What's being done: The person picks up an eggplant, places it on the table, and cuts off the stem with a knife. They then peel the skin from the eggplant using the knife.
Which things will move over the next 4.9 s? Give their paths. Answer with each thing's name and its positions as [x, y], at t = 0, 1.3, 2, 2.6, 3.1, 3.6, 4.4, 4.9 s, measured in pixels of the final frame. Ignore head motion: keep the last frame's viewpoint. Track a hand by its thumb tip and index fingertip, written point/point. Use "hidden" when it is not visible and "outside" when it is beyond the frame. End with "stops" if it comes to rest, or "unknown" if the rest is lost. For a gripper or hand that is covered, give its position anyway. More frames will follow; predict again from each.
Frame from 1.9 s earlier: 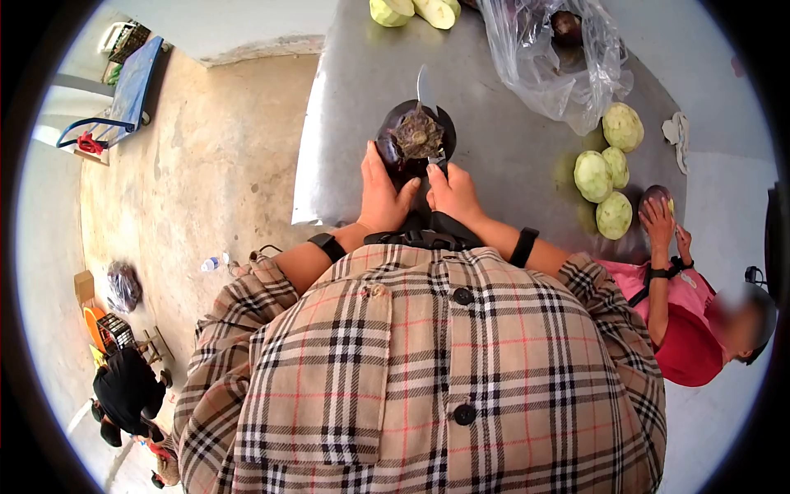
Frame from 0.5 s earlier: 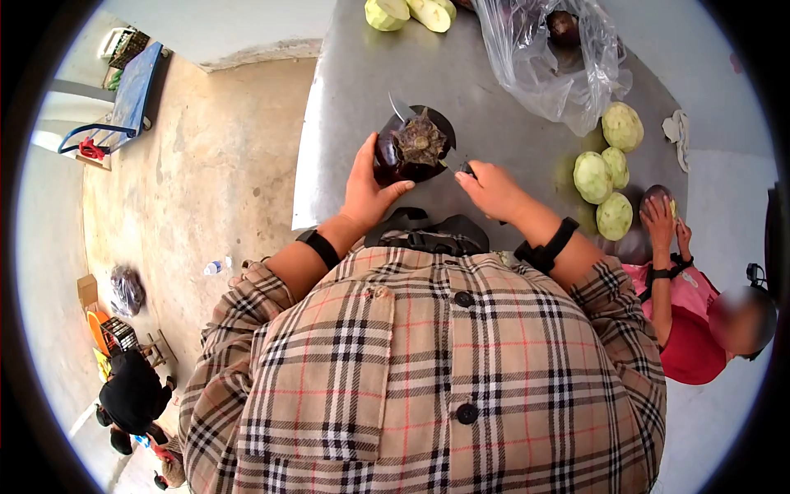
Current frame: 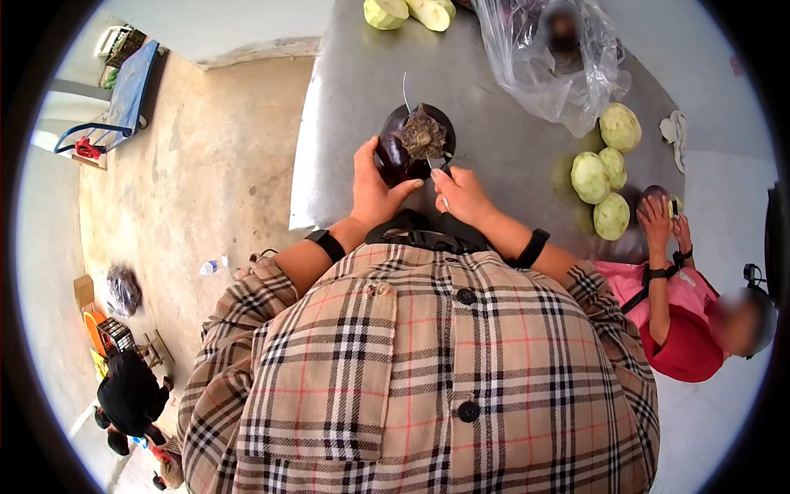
black-handled kitchen knife: [427, 143] [488, 148] [497, 162] [497, 162] [497, 162] [489, 154] [493, 162] [502, 164]
brown eggplant stem cap: [422, 135] [370, 163] [520, 214] [580, 298] hidden hidden hidden hidden
left hand: [417, 184]/[377, 140] [394, 194]/[388, 177] [487, 233]/[485, 223] [472, 223]/[477, 215] [417, 175]/[420, 164] [374, 167]/[376, 144] [412, 141]/[372, 107] [410, 148]/[368, 113]
right hand: [428, 172]/[433, 193] [487, 190]/[490, 169] [557, 203]/[518, 189] [602, 307]/[587, 288] [549, 305]/[555, 301] [492, 201]/[503, 187] [495, 191]/[491, 182] [503, 191]/[499, 181]

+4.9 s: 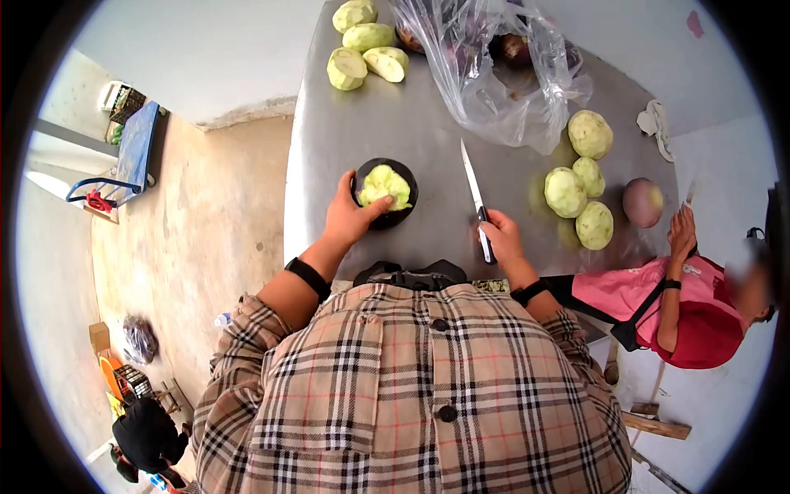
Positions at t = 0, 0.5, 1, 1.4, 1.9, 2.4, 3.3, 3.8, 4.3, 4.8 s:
round dark purple eggplant: [384, 193] [388, 205] [380, 214] [376, 212] [378, 207] [372, 201] [389, 207] stops
black-handled kitchen knife: [476, 200] [478, 202] [478, 200] [474, 200] [461, 189] [460, 194] [422, 190] [410, 198] [409, 194] [415, 194]
left hand: [387, 200]/[350, 172] [392, 224]/[364, 185] [383, 225]/[360, 188] [374, 218]/[342, 185] [374, 219]/[345, 195] [370, 214]/[340, 185] [386, 215]/[353, 187] stops
right hand: [482, 224]/[477, 216] [482, 224]/[477, 218] [482, 225]/[478, 218] [476, 226]/[476, 215] [466, 218]/[472, 200] [474, 220]/[474, 210] [441, 223]/[443, 225] [429, 223]/[438, 211] [427, 218]/[440, 217] [430, 220]/[443, 221]

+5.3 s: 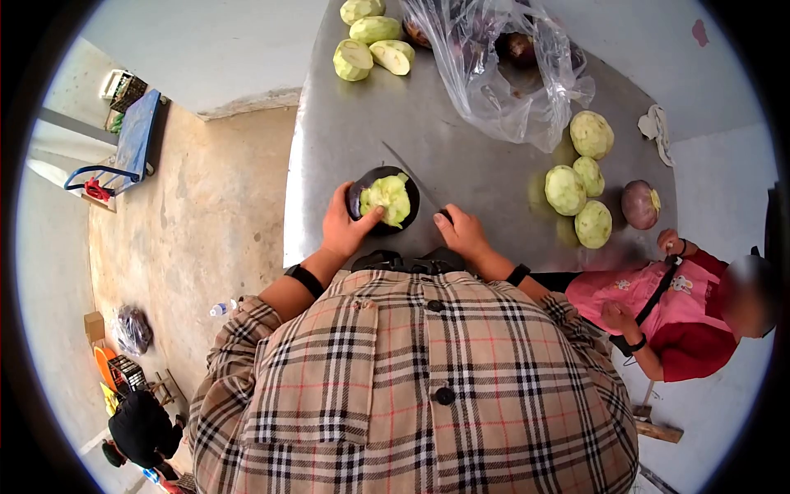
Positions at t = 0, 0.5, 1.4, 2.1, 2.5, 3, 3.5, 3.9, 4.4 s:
black-handled kitchen knife: [422, 188] [400, 197] [404, 191] [410, 193] [417, 192] [440, 185] [412, 191] [407, 183] [417, 189]
right hand: [434, 216]/[443, 218] [417, 221]/[434, 218] [418, 216]/[433, 214] [424, 217]/[439, 215] [431, 219]/[446, 219] [450, 210]/[461, 212] [430, 217]/[438, 214] [422, 205]/[436, 207] [432, 207]/[444, 216]

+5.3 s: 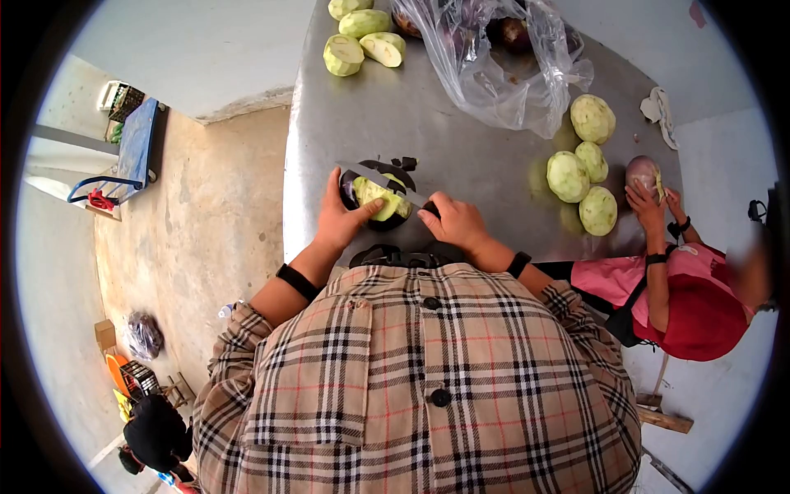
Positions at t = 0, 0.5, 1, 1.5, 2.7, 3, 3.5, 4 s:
black-handled kitchen knife: [400, 191] [396, 194] [405, 194] [397, 196] [405, 190] [398, 191] [382, 189] [398, 187]
left hand: [378, 202]/[341, 172] [381, 205]/[348, 174] [378, 197]/[349, 167] [384, 207]/[349, 175] [371, 199]/[342, 165] [388, 218]/[335, 173] [381, 220]/[345, 171] [377, 221]/[342, 169]
right hand: [419, 213]/[436, 207] [415, 214]/[433, 206] [426, 215]/[444, 207] [417, 215]/[435, 209] [423, 211]/[441, 205] [418, 214]/[436, 208] [403, 209]/[423, 203] [415, 206]/[433, 200]

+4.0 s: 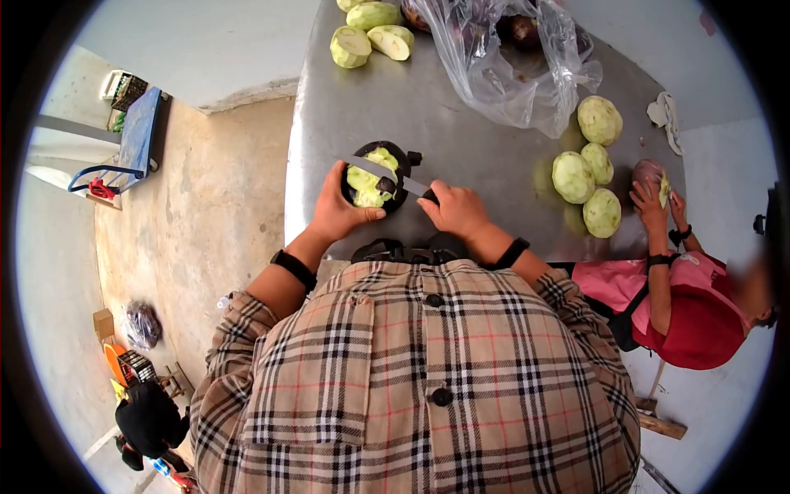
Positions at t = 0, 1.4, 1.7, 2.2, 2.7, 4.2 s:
left hand: [381, 216]/[346, 162] [380, 207]/[340, 155] [375, 207]/[338, 154] [367, 211]/[336, 144] [386, 209]/[338, 163] [387, 203]/[328, 161]

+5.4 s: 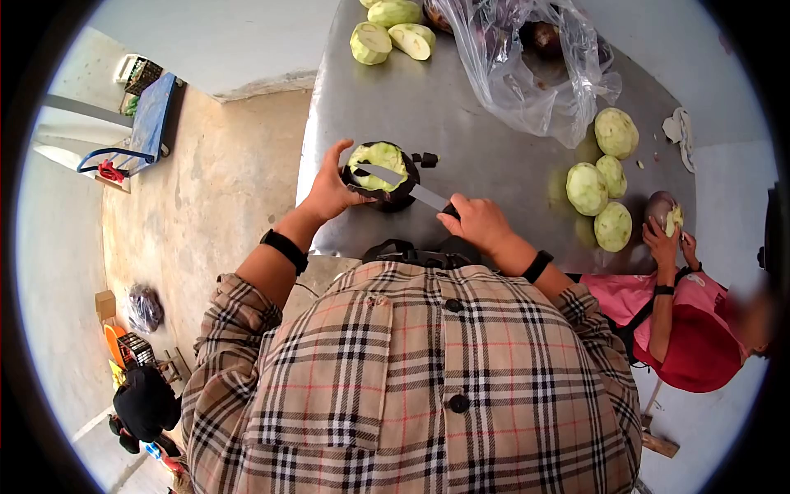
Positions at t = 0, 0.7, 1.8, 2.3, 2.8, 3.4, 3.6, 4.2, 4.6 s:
black-handled kitchen knife: [417, 191] [407, 193] [414, 188] [406, 186] [400, 182] [423, 154] [406, 146] [443, 132] [408, 122]
strip of eggplant peel: hidden hidden hidden hidden hidden hidden [405, 194] [428, 193] [423, 193]
left hand: [377, 201]/[359, 150] [384, 207]/[354, 155] [369, 197]/[350, 147] [396, 201]/[337, 155] [391, 207]/[343, 153] [385, 204]/[349, 144] [394, 208]/[350, 145] [394, 212]/[354, 148] [398, 215]/[351, 153]
right hand: [440, 218]/[457, 209] [422, 217]/[442, 211] [434, 215]/[453, 211] [423, 214]/[443, 212] [417, 205]/[436, 200] [433, 200]/[448, 192] [409, 187]/[420, 175] [445, 173]/[450, 166] [410, 163]/[418, 149]

